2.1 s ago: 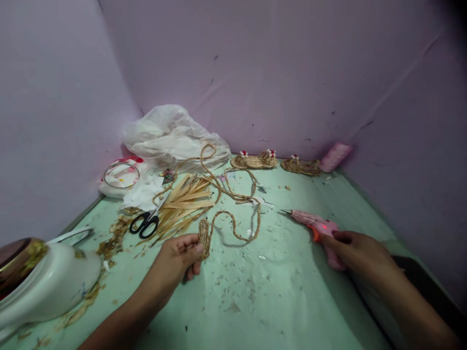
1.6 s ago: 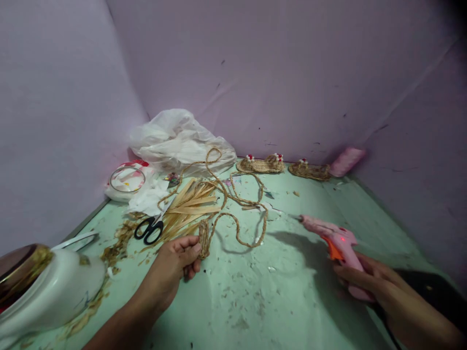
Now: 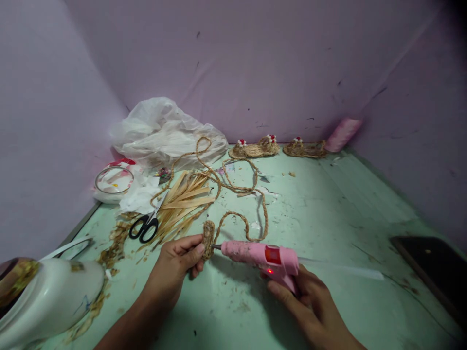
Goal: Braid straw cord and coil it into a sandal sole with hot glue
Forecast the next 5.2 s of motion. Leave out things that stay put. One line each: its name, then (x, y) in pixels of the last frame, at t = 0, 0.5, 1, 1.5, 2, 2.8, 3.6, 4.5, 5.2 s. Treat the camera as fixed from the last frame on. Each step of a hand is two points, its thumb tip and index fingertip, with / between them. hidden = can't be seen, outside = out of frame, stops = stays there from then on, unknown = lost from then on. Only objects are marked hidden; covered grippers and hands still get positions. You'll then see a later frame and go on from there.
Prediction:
pink hot glue gun: (266, 258) (270, 253) (274, 252) (281, 251) (283, 249) (285, 249) (274, 252) (326, 210) (326, 210)
coiled straw sole with braided cord: (208, 239) (209, 239) (211, 243) (213, 245) (214, 247) (215, 248) (211, 243) (218, 259) (234, 281)
left hand: (209, 248)/(211, 242) (211, 249)/(213, 242) (212, 250)/(214, 243) (214, 253)/(215, 245) (214, 252)/(216, 245) (214, 254)/(217, 247) (213, 251)/(214, 245) (215, 262)/(211, 260) (220, 283)/(230, 289)
right hand: (268, 281)/(260, 279) (273, 275)/(265, 272) (275, 276)/(265, 270) (280, 273)/(274, 269) (280, 273)/(279, 279) (282, 272)/(270, 261) (274, 276)/(267, 279) (266, 249)/(263, 228) (268, 288)/(257, 279)

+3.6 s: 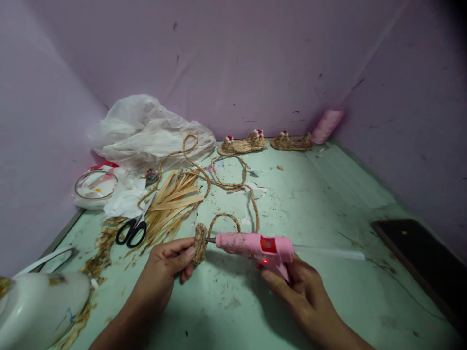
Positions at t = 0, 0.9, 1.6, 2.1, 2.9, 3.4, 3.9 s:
pink hot glue gun: (262, 247) (312, 201) stops
coiled straw sole with braided cord: (200, 243) (207, 258) (224, 279) (227, 279) (227, 278) (230, 274) (230, 273)
left hand: (201, 251)/(203, 244) (203, 262)/(201, 259) (210, 282)/(221, 286) (209, 292)/(221, 297) (211, 299)/(217, 307) (221, 294)/(225, 285) (220, 286)/(223, 294)
right hand: (261, 270)/(256, 273) (254, 244)/(250, 224) (257, 282)/(246, 274) (240, 277)/(247, 281) (240, 285)/(249, 297) (241, 281)/(249, 294) (256, 273)/(256, 268)

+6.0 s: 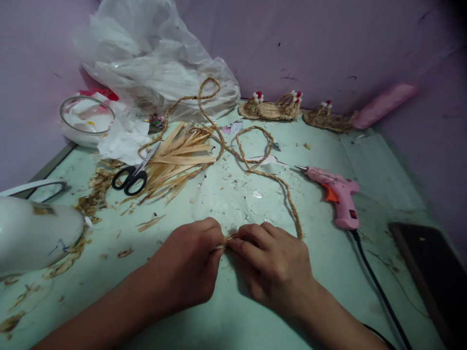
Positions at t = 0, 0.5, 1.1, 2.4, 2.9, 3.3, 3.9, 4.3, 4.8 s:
coiled straw sole with braided cord: (223, 244) (219, 246) (232, 242) (232, 245) (233, 247) (233, 245) (235, 247) (235, 266) (227, 281)
left hand: (218, 250)/(221, 260) (221, 251)/(223, 254) (221, 253)/(223, 261) (217, 252)/(224, 250) (219, 247)/(226, 246) (220, 247)/(227, 244) (221, 247)/(229, 244) (225, 266)/(234, 262) (226, 289)/(237, 278)
right hand: (242, 253)/(231, 246) (237, 252)/(230, 246) (239, 248)/(236, 251) (285, 230)/(291, 225) (285, 237)/(292, 230) (301, 248)/(307, 223) (305, 241)/(295, 239) (285, 258)/(280, 257) (248, 290)/(241, 285)

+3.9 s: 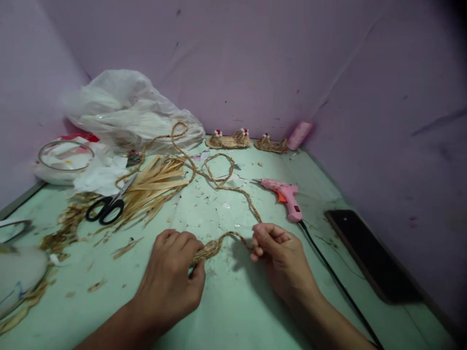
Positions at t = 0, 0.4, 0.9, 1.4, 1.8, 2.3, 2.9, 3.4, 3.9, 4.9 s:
coiled straw sole with braided cord: (207, 251) (208, 266) (204, 288) (207, 284) (206, 284) (209, 284) (202, 261) (207, 266) (201, 270) (199, 270)
left hand: (197, 257)/(204, 253) (201, 272)/(209, 267) (204, 297)/(213, 283) (204, 287)/(210, 283) (196, 288)/(203, 285) (200, 289)/(204, 289) (194, 268)/(199, 262) (199, 275)/(202, 276) stops
right hand: (253, 227)/(253, 232) (244, 246)/(241, 247) (224, 290)/(217, 286) (221, 287)/(211, 281) (223, 291)/(214, 283) (231, 272)/(225, 281) outside (224, 262)/(216, 261) (219, 269)/(209, 269) (218, 267)/(207, 277)

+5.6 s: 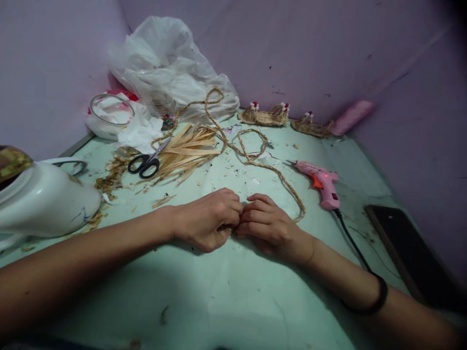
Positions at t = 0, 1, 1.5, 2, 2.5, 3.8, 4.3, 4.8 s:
pink hot glue gun: (322, 177) (322, 177) (321, 176) (324, 177) (339, 201) (302, 220) stops
coiled straw sole with braided cord: (232, 227) (240, 228) (237, 218) (235, 217) (236, 216) (239, 221) (236, 215) (232, 210)
left hand: (224, 230)/(229, 241) (226, 233)/(233, 233) (221, 223)/(231, 219) (220, 221)/(230, 217) (221, 219)/(229, 216) (226, 221)/(235, 221) (217, 216)/(231, 216) (215, 212)/(227, 210)
right hand: (245, 230)/(237, 239) (291, 219)/(286, 219) (325, 195)/(328, 202) (320, 183)/(321, 183) (331, 227)/(322, 226) (303, 240)/(296, 244) (304, 239)/(303, 247) (307, 239)/(294, 237)

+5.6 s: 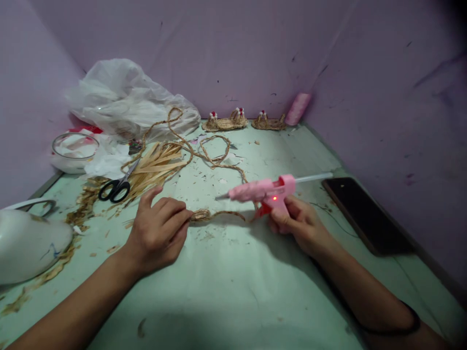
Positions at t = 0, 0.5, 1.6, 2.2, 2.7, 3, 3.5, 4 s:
pink hot glue gun: (268, 192) (271, 165) stops
coiled straw sole with braided cord: (199, 216) (204, 240) (207, 242) (210, 241) (211, 246) (206, 241) (204, 235) (207, 231)
left hand: (186, 221)/(194, 219) (189, 243)/(201, 242) (188, 246)/(202, 247) (190, 252)/(199, 249) (196, 244)/(205, 246) (195, 222)/(208, 223) (199, 226)/(208, 236) (198, 245)/(197, 234)
right hand: (271, 209)/(270, 214) (272, 171)/(277, 175) (235, 217)/(222, 225) (213, 220)/(212, 227) (214, 225)/(214, 233) (216, 234)/(222, 233) (214, 232)/(214, 224) (213, 233)/(212, 220)

